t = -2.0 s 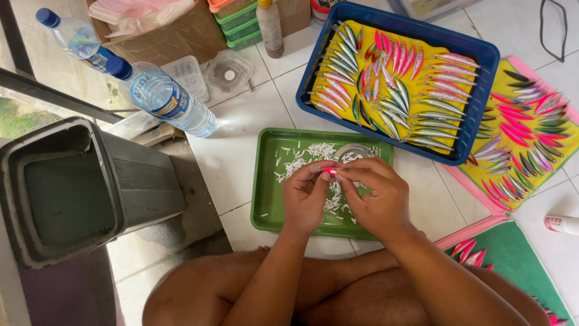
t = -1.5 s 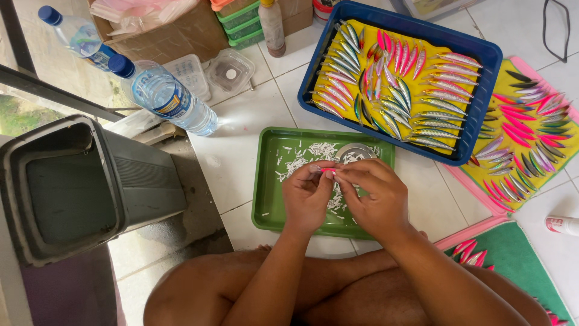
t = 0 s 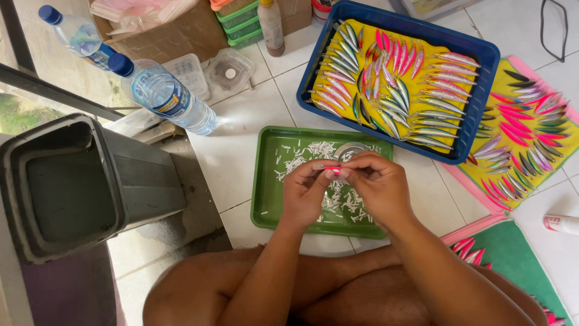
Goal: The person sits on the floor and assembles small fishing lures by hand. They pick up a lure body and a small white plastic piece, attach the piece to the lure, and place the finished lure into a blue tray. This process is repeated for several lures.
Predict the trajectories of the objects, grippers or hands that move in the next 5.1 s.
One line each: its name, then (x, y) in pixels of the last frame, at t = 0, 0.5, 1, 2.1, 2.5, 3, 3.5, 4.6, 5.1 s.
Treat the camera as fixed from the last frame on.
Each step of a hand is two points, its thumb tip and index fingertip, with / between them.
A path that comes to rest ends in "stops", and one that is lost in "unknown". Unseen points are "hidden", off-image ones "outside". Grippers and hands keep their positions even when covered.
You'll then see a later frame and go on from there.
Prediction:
pink and silver fishing lure: (333, 168) (334, 170) (329, 141) (339, 100) (364, 38) stops
left hand: (332, 169)/(337, 162) (333, 169)/(338, 165) (319, 141)/(320, 141) (333, 125)/(325, 111) (341, 131)/(346, 126) (347, 132)/(353, 130) (345, 130)/(353, 128) (355, 125)/(353, 115) (360, 123)/(356, 115)
right hand: (340, 171)/(343, 166) (341, 171)/(346, 166) (317, 147)/(320, 137) (346, 84)/(342, 86) (367, 20)/(370, 22) (370, 38)/(360, 47) (369, 59)/(364, 56) (368, 122)/(368, 116) (370, 116)/(368, 116)

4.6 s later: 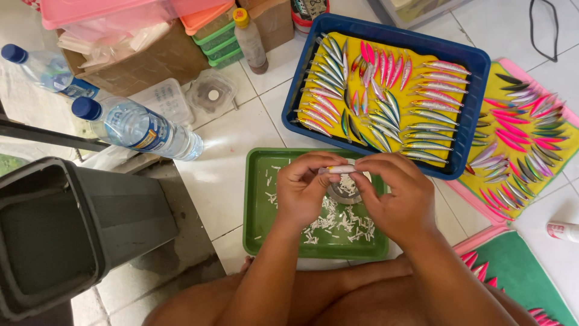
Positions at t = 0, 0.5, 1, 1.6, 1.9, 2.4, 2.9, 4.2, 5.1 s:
pink and silver lure with yellow spot: (338, 169) (342, 170) (338, 170) (344, 172) (341, 170) (340, 170) (345, 174) (318, 178) (312, 184)
left hand: (342, 175)/(339, 163) (346, 177)/(341, 166) (342, 175)/(339, 165) (346, 174)/(343, 164) (342, 172)/(338, 161) (348, 176)/(341, 164) (343, 175)/(340, 167) (350, 181)/(352, 173) (345, 181)/(346, 186)
right hand: (355, 171)/(354, 167) (357, 169)/(353, 171) (356, 175)/(350, 175) (360, 173)/(356, 175) (356, 175)/(351, 175) (356, 176)/(349, 176) (357, 177)/(354, 181) (350, 188)/(349, 187) (347, 188)/(343, 193)

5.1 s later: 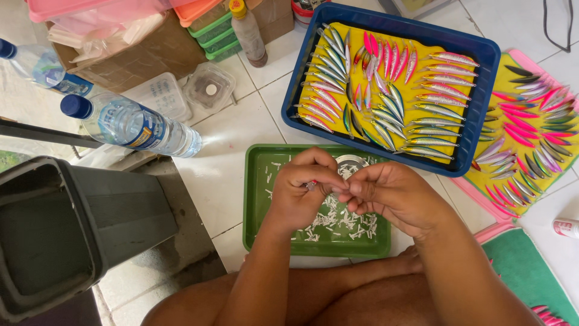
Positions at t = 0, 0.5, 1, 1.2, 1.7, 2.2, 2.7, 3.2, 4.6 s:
pink and silver lure with yellow spot: (311, 185) (313, 158) (325, 157) (323, 157) (322, 148) (333, 158) stops
small white plastic piece: (345, 189) (357, 162) (383, 151) (371, 155) (359, 155) (341, 160) (340, 161) (340, 163) (335, 163)
left hand: (346, 182)/(347, 187) (322, 162)/(334, 136) (332, 161)/(326, 139) (332, 168)/(323, 145) (317, 154)/(324, 136) (338, 163)/(332, 151) (338, 163)/(336, 153) (340, 165)/(340, 153) (333, 160)/(334, 149)
right hand: (349, 188)/(344, 192) (359, 162)/(361, 154) (384, 151)/(388, 150) (369, 156)/(373, 154) (362, 157)/(366, 153) (345, 161)/(344, 160) (346, 159)/(345, 162) (345, 163)/(343, 162) (344, 165)/(338, 165)

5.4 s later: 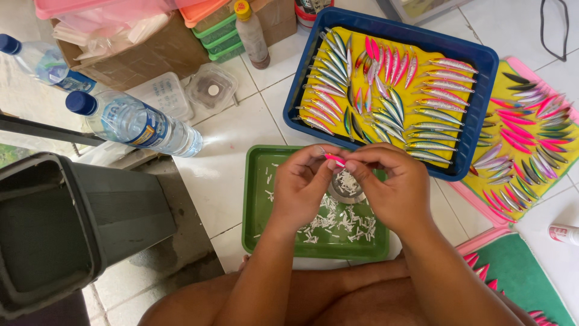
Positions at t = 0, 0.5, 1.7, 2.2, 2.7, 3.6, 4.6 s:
pink and silver lure with yellow spot: (335, 159) (339, 164) (334, 172) (335, 174) (333, 170) (334, 171) (298, 142)
left hand: (334, 159)/(338, 149) (337, 165)/(343, 156) (331, 163)/(333, 161) (330, 164)/(332, 161) (329, 162)/(332, 159) (331, 162)/(337, 161) (304, 144)/(304, 137)
right hand: (347, 162)/(348, 157) (344, 169)/(347, 160) (337, 178)/(340, 171) (338, 179)/(341, 171) (335, 178)/(337, 168) (333, 173)/(338, 168) (354, 84)/(359, 74)

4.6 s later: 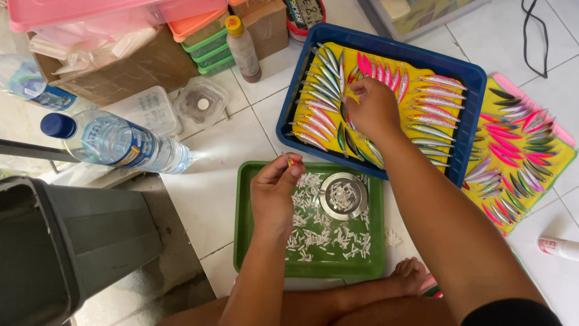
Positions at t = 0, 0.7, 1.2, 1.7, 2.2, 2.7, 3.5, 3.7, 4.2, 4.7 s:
pink and silver fishing lure: (342, 69) (346, 76) (348, 104) (359, 87) (342, 87) (333, 61) stops
pink and silver lure with yellow spot: (293, 163) (292, 165) (298, 166) (293, 162) (295, 155) (291, 149) (343, 90) (337, 92) stops
left hand: (299, 165)/(299, 157) (288, 159)/(291, 152) (288, 158)/(294, 151) (288, 160)/(287, 157) (291, 159)/(284, 155) (292, 159)/(280, 146) (297, 164)/(302, 157) (298, 165)/(303, 160) (301, 166)/(307, 163) (303, 166)/(308, 164)
right hand: (347, 100)/(352, 91) (356, 82)/(352, 81) (356, 111)/(353, 112) (372, 98)/(370, 96) (351, 92)/(349, 93) (329, 123)/(323, 120) (344, 106)/(347, 97) (338, 103)/(343, 97) (371, 81)/(366, 78) (364, 104)/(360, 100)

